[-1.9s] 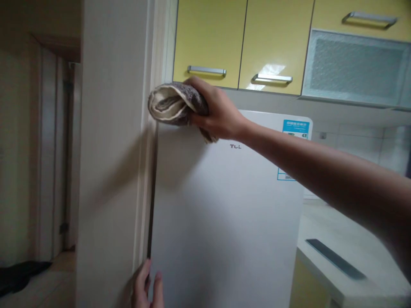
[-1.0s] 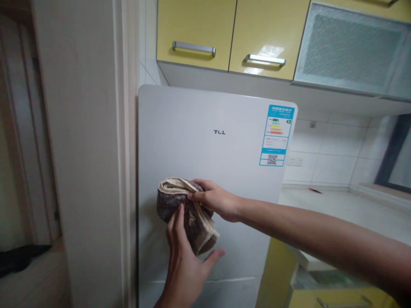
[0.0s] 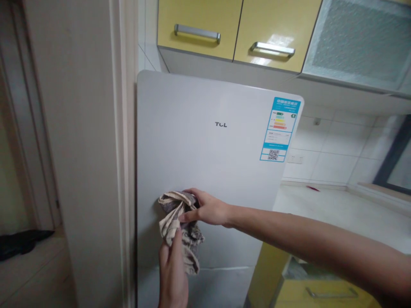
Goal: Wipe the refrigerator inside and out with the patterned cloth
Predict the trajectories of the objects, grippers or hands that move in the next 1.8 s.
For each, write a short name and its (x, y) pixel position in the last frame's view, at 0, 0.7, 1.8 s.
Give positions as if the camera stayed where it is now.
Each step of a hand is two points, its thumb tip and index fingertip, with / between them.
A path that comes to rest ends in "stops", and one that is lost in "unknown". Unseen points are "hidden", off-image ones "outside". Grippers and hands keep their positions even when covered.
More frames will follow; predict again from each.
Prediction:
brown and cream patterned cloth: (180, 224) (180, 259) (187, 241)
left hand: (177, 224)/(177, 222) (163, 246)/(171, 243) (163, 265)/(180, 233)
right hand: (178, 222)/(178, 197) (179, 223)/(182, 226) (189, 242)/(190, 222)

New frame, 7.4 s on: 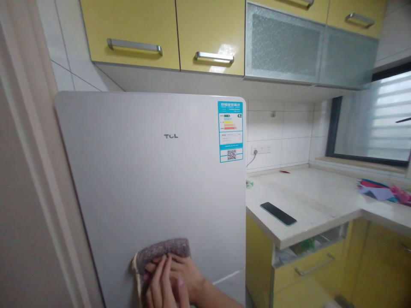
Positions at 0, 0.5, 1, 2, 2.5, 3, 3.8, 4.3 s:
brown and cream patterned cloth: (161, 265) (133, 262) (115, 114) (132, 121) (121, 248) (99, 135) (97, 171) (208, 97)
left hand: (176, 277)/(167, 258) (157, 257)/(127, 252) (151, 123)/(126, 92) (168, 140)/(149, 104) (150, 244)/(132, 235) (143, 140)/(114, 111) (138, 169)/(105, 145) (240, 104)/(222, 95)
right hand: (157, 289)/(149, 279) (206, 264)/(197, 254) (235, 212)/(236, 208) (236, 212)/(239, 208) (236, 212)/(238, 208) (236, 212)/(239, 209) (237, 212)/(237, 206) (236, 212)/(236, 207)

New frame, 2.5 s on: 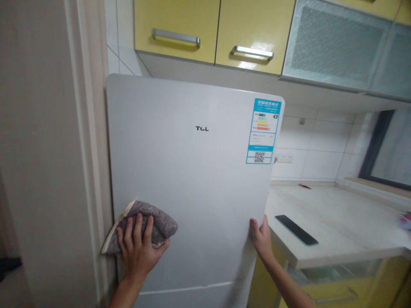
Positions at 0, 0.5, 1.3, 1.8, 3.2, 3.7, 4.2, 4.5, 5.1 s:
brown and cream patterned cloth: (140, 228) (140, 117) (134, 151) (245, 93) (121, 159) (135, 125) (131, 294) (127, 242) (221, 232)
left hand: (164, 230)/(152, 218) (175, 129)/(156, 96) (166, 156)/(144, 127) (280, 104)/(259, 92) (154, 162)/(129, 133) (169, 141)/(158, 108) (153, 300)/(142, 288) (156, 242)/(140, 227) (226, 250)/(241, 238)

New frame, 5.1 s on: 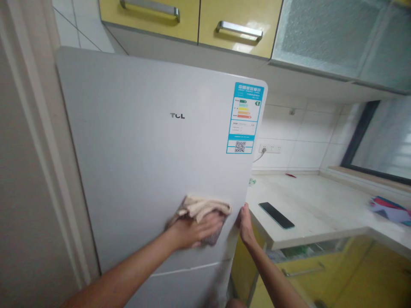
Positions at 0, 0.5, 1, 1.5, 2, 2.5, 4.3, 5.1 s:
brown and cream patterned cloth: (202, 219) (169, 207) (221, 114) (182, 252) (102, 179) (196, 83) (177, 96) (231, 248)
left hand: (205, 236)/(220, 224) (183, 217)/(190, 200) (240, 142)/(255, 99) (184, 266)/(205, 250) (141, 189)/(109, 161) (226, 105)/(224, 63) (206, 121)/(198, 80) (261, 249)/(261, 231)
right hand: (242, 206)/(234, 202) (243, 206)/(233, 201) (243, 206)/(234, 200) (244, 206)/(235, 201) (243, 206)/(234, 199) (243, 206)/(233, 199) (243, 206)/(232, 201) (262, 269)/(244, 257)

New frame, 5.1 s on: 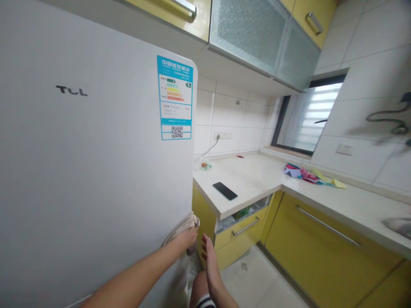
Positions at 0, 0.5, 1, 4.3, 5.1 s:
brown and cream patterned cloth: (184, 233) (166, 194) (124, 62) outside (208, 286)
left hand: (209, 225)/(210, 209) (151, 215)/(157, 195) (32, 288)/outside outside (190, 214)/(188, 212)
right hand: (210, 240)/(200, 235) (157, 207)/(178, 185) (98, 64)/(133, 60) outside/(214, 289) (192, 292)/(193, 266)

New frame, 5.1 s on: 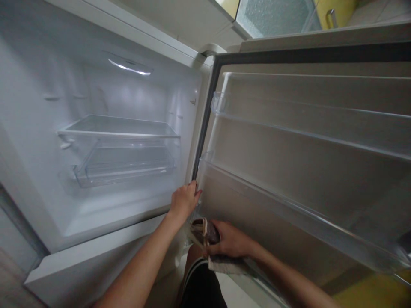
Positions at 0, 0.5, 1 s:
brown and cream patterned cloth: (215, 244) (228, 260) (202, 238)
right hand: (203, 247)/(201, 230) (215, 266)/(208, 252) (196, 244)/(194, 232)

